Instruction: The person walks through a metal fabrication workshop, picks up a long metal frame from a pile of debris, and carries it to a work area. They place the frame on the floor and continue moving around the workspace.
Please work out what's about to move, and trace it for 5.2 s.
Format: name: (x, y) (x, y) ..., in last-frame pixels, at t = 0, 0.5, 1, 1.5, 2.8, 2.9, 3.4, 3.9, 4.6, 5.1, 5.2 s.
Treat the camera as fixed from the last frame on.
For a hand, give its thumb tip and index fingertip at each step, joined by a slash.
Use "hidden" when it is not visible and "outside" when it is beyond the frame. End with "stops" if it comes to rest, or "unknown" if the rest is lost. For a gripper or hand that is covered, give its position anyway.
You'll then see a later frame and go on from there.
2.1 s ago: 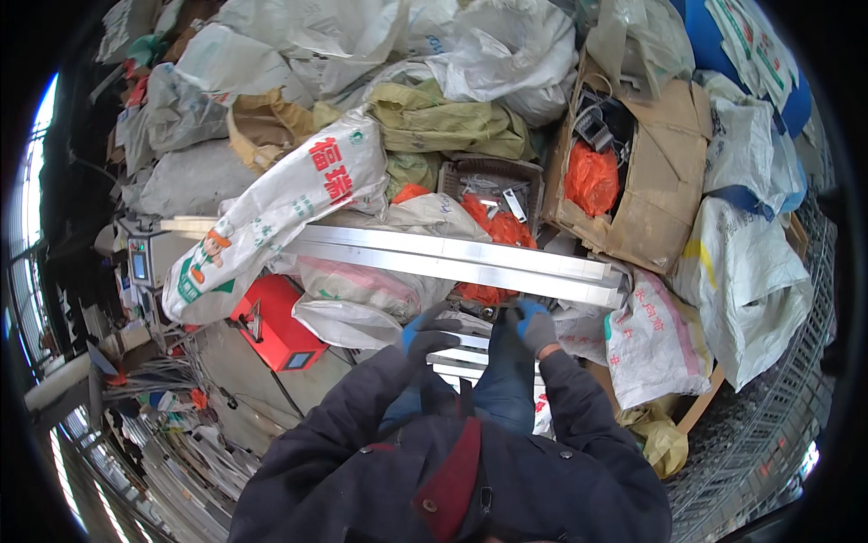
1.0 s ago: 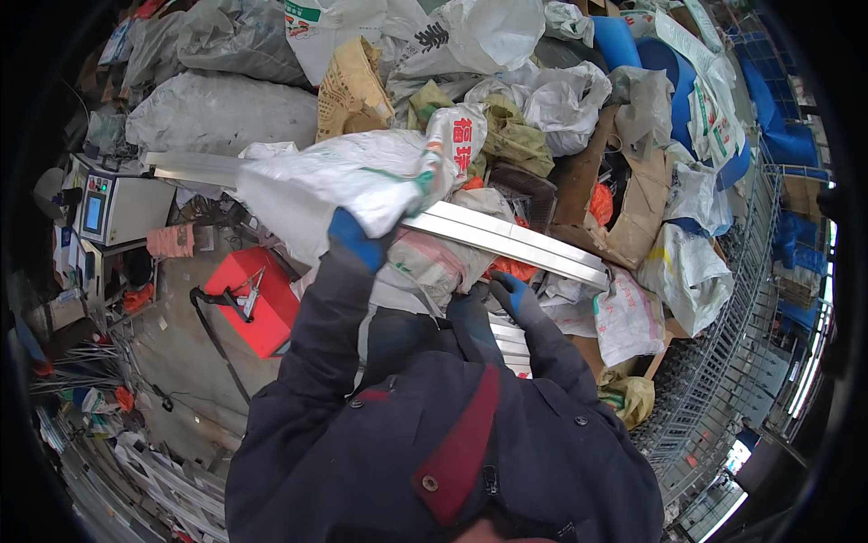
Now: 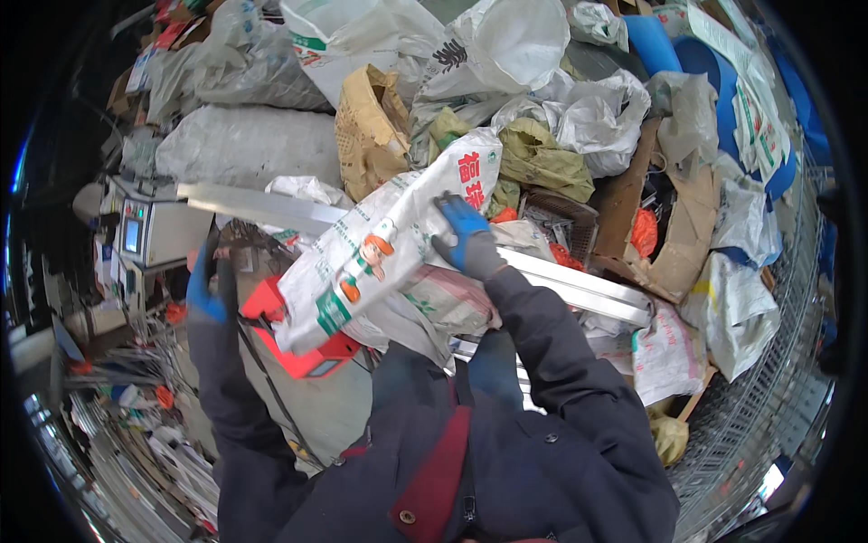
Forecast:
white woven sack with cartoon chef and red characters: (387, 244) (404, 229) (477, 193) stops
brown paper sack: (372, 132) (381, 139) (374, 150) (373, 149) (393, 123) stops
olive green woven sack: (542, 160) (542, 160) (542, 160) (542, 160) (566, 211) (572, 212) (574, 212) (568, 193) (558, 184) (561, 181) (558, 176)
left hand: (246, 262)/(243, 237) (370, 184)/(376, 181) (342, 195)/(351, 188) (342, 193)/(353, 188) (462, 252)/(467, 232) (501, 242)/(502, 217) (558, 254)/(553, 236) (559, 179)/(550, 176) (534, 154)/(528, 160) (513, 149)/(512, 152) (509, 147)/(509, 150)
right hand: (438, 243)/(440, 206) (420, 306)/(417, 281) (423, 305)/(421, 282) (421, 306)/(419, 283) (591, 224)/(590, 222) (599, 220)/(598, 217) (566, 246)/(569, 236) (590, 216)/(607, 198) (630, 177)/(637, 176) (635, 188)/(632, 187) (631, 188)/(627, 187)

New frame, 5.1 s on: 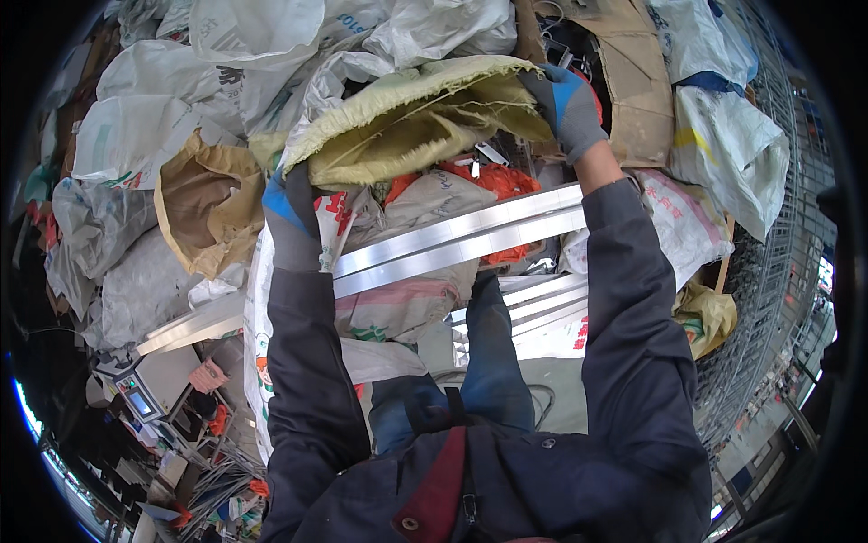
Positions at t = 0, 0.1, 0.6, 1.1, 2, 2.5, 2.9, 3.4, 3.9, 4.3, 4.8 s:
olive green woven sack: (418, 119) (412, 115) (454, 180) (437, 177) (441, 177) (438, 170) stops
wide-open white sack with black characters: (258, 48) (258, 48) (258, 48) (258, 48) (254, 82) (263, 95) stops
crumpled white woven sack: (445, 27) (445, 27) (445, 27) (445, 27) (445, 27) (445, 27) (445, 27) (428, 18) (442, 10) (435, 17) (435, 17)
left hand: (296, 155)/(309, 152) (294, 154)/(306, 150) (420, 298)/(416, 293) (305, 143)/(292, 110) (254, 208)/(262, 202) (319, 243)/(303, 211) (391, 293)/(382, 271) (390, 302)/(381, 280) (387, 304)/(378, 280) (389, 303)/(382, 278) (408, 290)/(402, 269)
right hand: (515, 72)/(515, 70) (507, 76)/(506, 74) (491, 258)/(492, 255) (474, 258)/(472, 251) (476, 261)/(477, 252) (463, 260)/(466, 248) (468, 115)/(486, 94) (448, 38)/(448, 33) (549, 22)/(541, 17) (496, 196)/(496, 187) (466, 310)/(473, 296)

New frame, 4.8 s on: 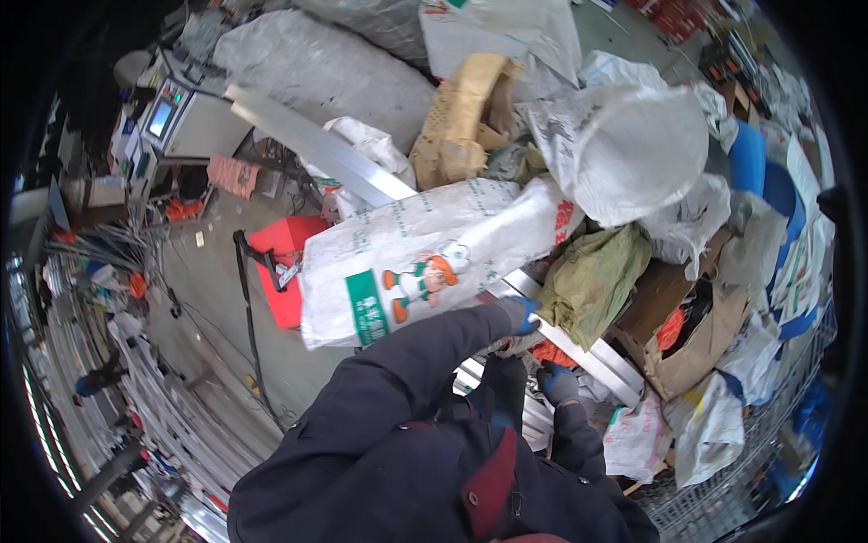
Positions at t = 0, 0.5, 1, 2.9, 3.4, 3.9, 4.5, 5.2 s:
white woven sack with cartoon chef and red characters: (427, 258) (427, 258) (439, 286) (452, 307) (514, 293) (512, 279) (495, 288) (391, 256)
left hand: (535, 329)/(536, 312) (353, 320)/(372, 302) (431, 332)/(436, 327) (321, 344)/(323, 325) (325, 307)/(326, 283) (279, 269)/(275, 248) (288, 241)/(292, 222) (272, 312)/(273, 307)
right hand: (537, 371)/(542, 367) (505, 354)/(512, 345) (506, 330)/(505, 324) (463, 328)/(484, 333) (516, 354)/(530, 354) (493, 310)/(508, 306) (536, 304)/(554, 301) (433, 62)/(437, 58)

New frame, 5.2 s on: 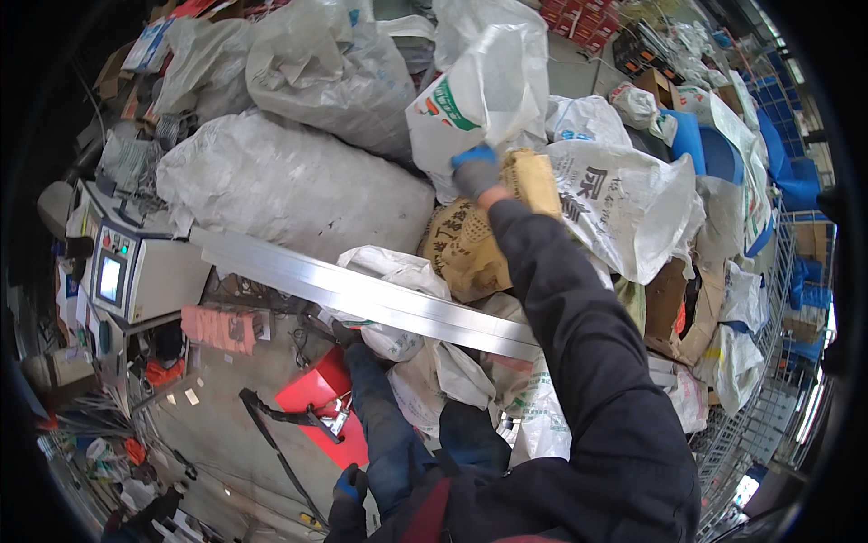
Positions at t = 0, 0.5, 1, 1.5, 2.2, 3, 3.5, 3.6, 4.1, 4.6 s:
white sack with green and orange label: (481, 98) (476, 106) (474, 135) (481, 131) (476, 98) stops
left hand: (361, 473)/(354, 466) (348, 469)/(339, 461) (345, 454)/(339, 445) (356, 451)/(350, 442) (395, 444)/(367, 415) (458, 499)/(443, 484) (433, 510)/(415, 495) (433, 522)/(408, 504) outside outside
right hand: (461, 170)/(462, 163) (484, 128)/(482, 125) (459, 220)/(454, 218) (467, 230)/(461, 228) (530, 393)/(528, 374) (517, 420)/(512, 395) (486, 453)/(475, 432) (463, 477)/(450, 455) (464, 523)/(457, 505) outside/(464, 540)

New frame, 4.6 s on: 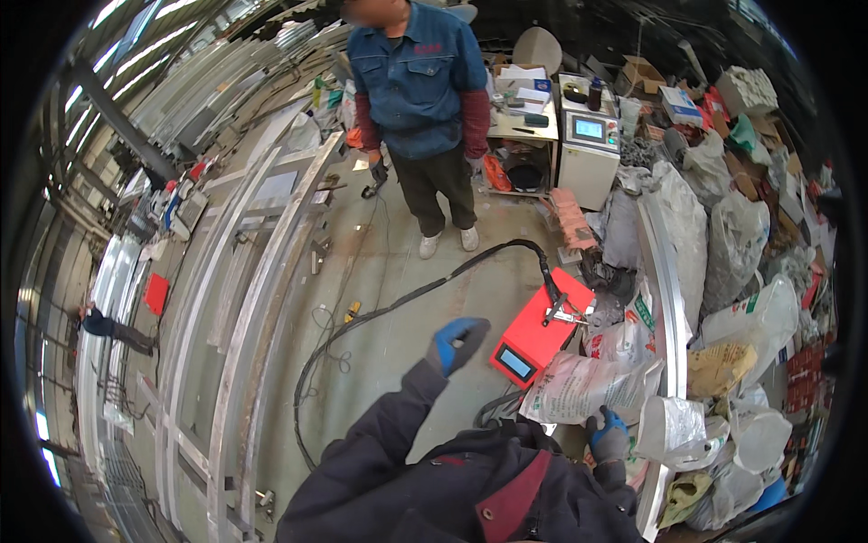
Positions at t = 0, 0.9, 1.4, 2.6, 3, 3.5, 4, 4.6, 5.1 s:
left hand: (482, 339)/(486, 328) (480, 389)/(481, 382) (439, 384)/(443, 375) (433, 439)/(428, 426) (398, 493)/(361, 465) (353, 522)/(363, 519) (315, 511)/(335, 513) (326, 495)/(344, 494) (321, 526)/(331, 525)
right hand: (591, 420)/(603, 408) (542, 391)/(550, 373) (523, 401)/(533, 384) (512, 396)/(508, 378) (459, 414)/(455, 397) (391, 450)/(398, 440) (351, 444)/(354, 438) (339, 433)/(336, 431) (323, 472)/(322, 469)

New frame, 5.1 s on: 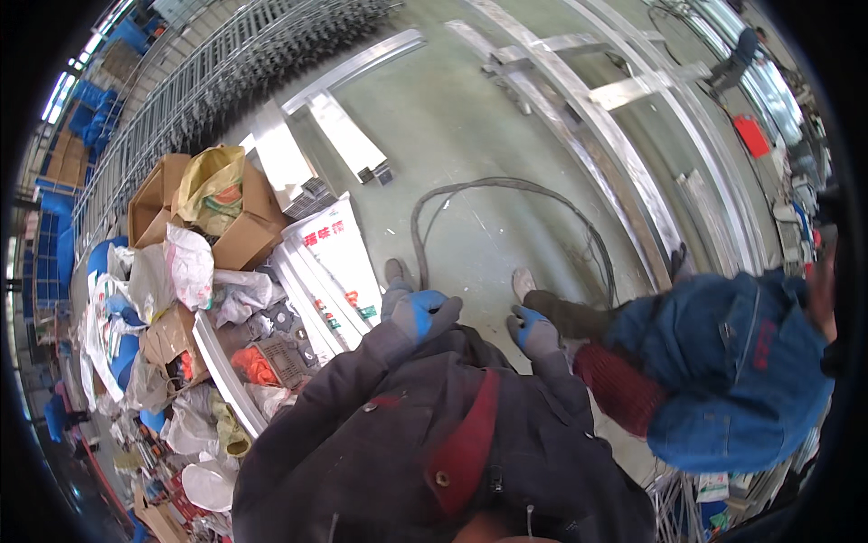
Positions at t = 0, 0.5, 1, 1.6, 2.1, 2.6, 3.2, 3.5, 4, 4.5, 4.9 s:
left hand: (451, 303)/(444, 311) (391, 212)/(394, 219) (388, 148)/(388, 156) (409, 53)/(417, 51) (447, 8)/(453, 10) (444, 0)/(447, 2) (455, 19)/(455, 19) (460, 23)/(457, 23) (465, 20)/(461, 26) (457, 23)/(456, 25) (455, 16)/(454, 16)
right hand: (510, 320)/(515, 311) (482, 278)/(492, 278) (487, 175)/(496, 180) (479, 80)/(486, 88) (483, 67)/(491, 78) (483, 41)/(491, 51) (451, 30)/(458, 43) (447, 35)/(453, 48) (454, 35)/(461, 49) (455, 36)/(461, 49) outside

